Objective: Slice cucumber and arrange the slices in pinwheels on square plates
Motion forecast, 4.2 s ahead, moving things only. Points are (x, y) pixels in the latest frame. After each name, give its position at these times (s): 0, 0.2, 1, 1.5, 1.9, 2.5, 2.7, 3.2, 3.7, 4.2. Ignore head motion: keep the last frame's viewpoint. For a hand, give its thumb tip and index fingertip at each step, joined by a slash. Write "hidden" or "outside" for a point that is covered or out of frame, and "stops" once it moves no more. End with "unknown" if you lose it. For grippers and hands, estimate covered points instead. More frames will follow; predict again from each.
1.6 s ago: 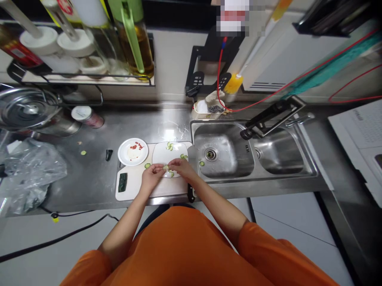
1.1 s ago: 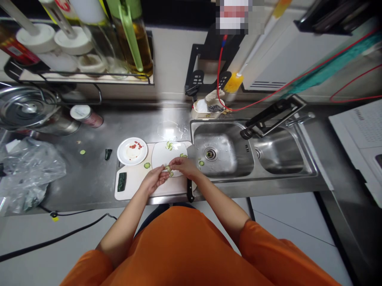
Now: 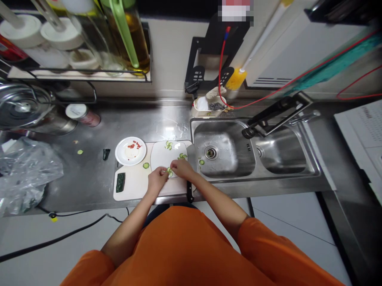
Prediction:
left hand: (167, 173)/(167, 171) (167, 173)/(167, 171) (167, 174)/(168, 175) (166, 174)/(168, 176) (146, 168)/(145, 165) (146, 166)/(145, 163) (146, 166)/(145, 164) (145, 166)/(145, 164) (147, 167)/(146, 166) (147, 169)/(146, 167)
right hand: (173, 168)/(171, 168) (174, 168)/(171, 169) (173, 168)/(170, 168) (173, 168)/(171, 167) (180, 170)/(177, 169) (177, 177)/(175, 177) (177, 177)/(174, 177) (176, 177)/(172, 177) (171, 174)/(168, 174) (163, 170)/(160, 168)

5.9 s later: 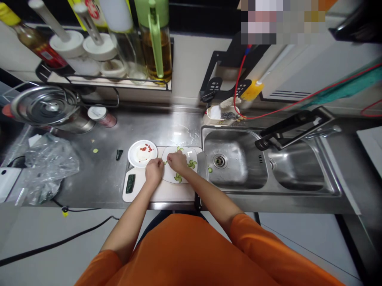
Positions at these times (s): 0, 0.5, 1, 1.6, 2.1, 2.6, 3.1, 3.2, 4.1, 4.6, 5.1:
thin cucumber slice: hidden hidden hidden hidden (156, 169) (157, 169) (166, 173) (168, 174) (167, 167) (166, 163) (167, 162)
left hand: (162, 162)/(162, 162) (162, 163)/(162, 162) (162, 163)/(162, 162) (162, 162)/(162, 162) (153, 169)/(152, 167) (157, 170)/(155, 170) (167, 173)/(165, 172) (169, 173)/(166, 172) (167, 167)/(166, 165) (163, 162)/(164, 160) (163, 161)/(165, 159)
right hand: (170, 159)/(168, 161) (170, 165)/(167, 163) (173, 168)/(167, 164) (173, 168)/(167, 164) (176, 170)/(171, 167) (175, 176)/(172, 175) (169, 171)/(168, 171) (171, 172)/(169, 173) (170, 169)/(168, 171) (169, 165)/(168, 164) (170, 164)/(170, 161)

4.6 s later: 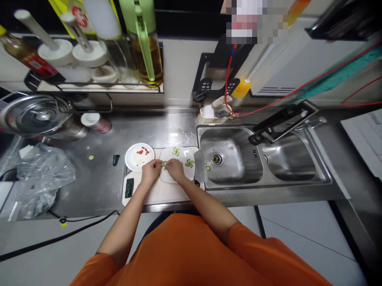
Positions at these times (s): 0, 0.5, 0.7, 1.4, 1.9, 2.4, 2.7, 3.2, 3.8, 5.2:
small red chili piece: hidden hidden hidden hidden hidden hidden hidden hidden (139, 155) (164, 165)
left hand: (161, 164)/(161, 162) (160, 163)/(162, 161) (161, 162)/(163, 161) (161, 162)/(162, 161) (161, 162)/(162, 162) (160, 162)/(161, 162) (153, 167)/(154, 166) (138, 159)/(136, 157) (139, 155)/(139, 153) (162, 165)/(164, 166)
right hand: (167, 166)/(166, 165) (168, 165)/(168, 162) (168, 165)/(168, 162) (168, 164)/(166, 163) (168, 163)/(166, 163) (172, 165)/(168, 164) (174, 168)/(170, 166) (181, 177)/(179, 178) (183, 177)/(181, 177) (167, 164)/(166, 166)

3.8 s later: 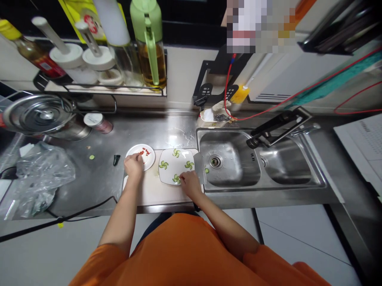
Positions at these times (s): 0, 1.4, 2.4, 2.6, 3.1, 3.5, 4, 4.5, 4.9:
small red chili piece: (139, 156) (164, 166) stops
left hand: (140, 156)/(139, 153) (162, 166)/(164, 167) (163, 166)/(164, 166) (162, 166)/(163, 166) (163, 165)/(163, 167) (163, 166)/(163, 166) (163, 166)/(163, 166) (159, 165)/(160, 164) (140, 157)/(139, 155)
right hand: (182, 178)/(180, 179) (167, 165)/(166, 167) (166, 163)/(166, 165) (167, 162)/(166, 164) (168, 163)/(164, 164) (168, 164)/(164, 164) (168, 164)/(165, 165) (170, 163)/(166, 164) (176, 164)/(171, 164)

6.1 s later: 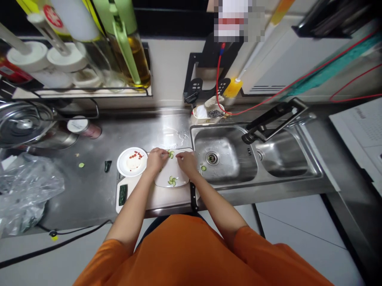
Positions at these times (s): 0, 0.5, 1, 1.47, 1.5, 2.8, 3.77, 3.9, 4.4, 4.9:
small red chili piece: hidden hidden hidden hidden hidden hidden (131, 159) (131, 159) (130, 161) (182, 166)
left hand: (166, 153)/(167, 154) (169, 154)/(170, 155) (169, 154)/(170, 154) (169, 154)/(170, 153) (169, 154)/(170, 153) (161, 154)/(162, 152) (131, 159)/(130, 159) (131, 159)/(130, 159) (130, 159)/(129, 160) (180, 165)/(181, 166)
right hand: (179, 157)/(176, 156) (176, 156)/(172, 154) (175, 155)/(172, 155) (175, 155)/(172, 153) (175, 155)/(172, 153) (177, 156)/(174, 153) (178, 164)/(175, 161) (181, 163)/(178, 161) (197, 167)/(193, 164) (194, 168)/(190, 166)

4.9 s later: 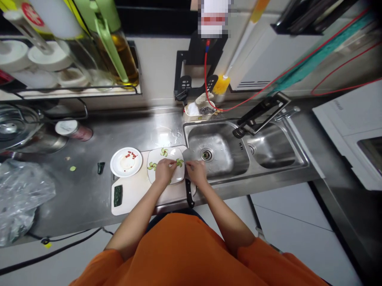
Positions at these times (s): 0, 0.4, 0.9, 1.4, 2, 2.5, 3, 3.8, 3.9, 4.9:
small red chili piece: hidden hidden hidden hidden hidden hidden (130, 155) (164, 179) (166, 180) (168, 179)
left hand: (175, 162)/(175, 163) (178, 163)/(178, 164) (178, 163)/(178, 163) (178, 164)/(178, 163) (179, 163)/(178, 162) (137, 161)/(137, 160) (130, 156)/(128, 155) (163, 177)/(165, 177) (166, 179)/(167, 179) (166, 180)/(167, 181)
right hand: (188, 165)/(185, 163) (186, 166)/(183, 163) (184, 165)/(180, 162) (183, 165)/(179, 163) (185, 164)/(181, 162) (179, 168)/(176, 165) (172, 176)/(168, 173) (167, 180)/(166, 180) (168, 180)/(168, 181) (171, 177)/(171, 179)

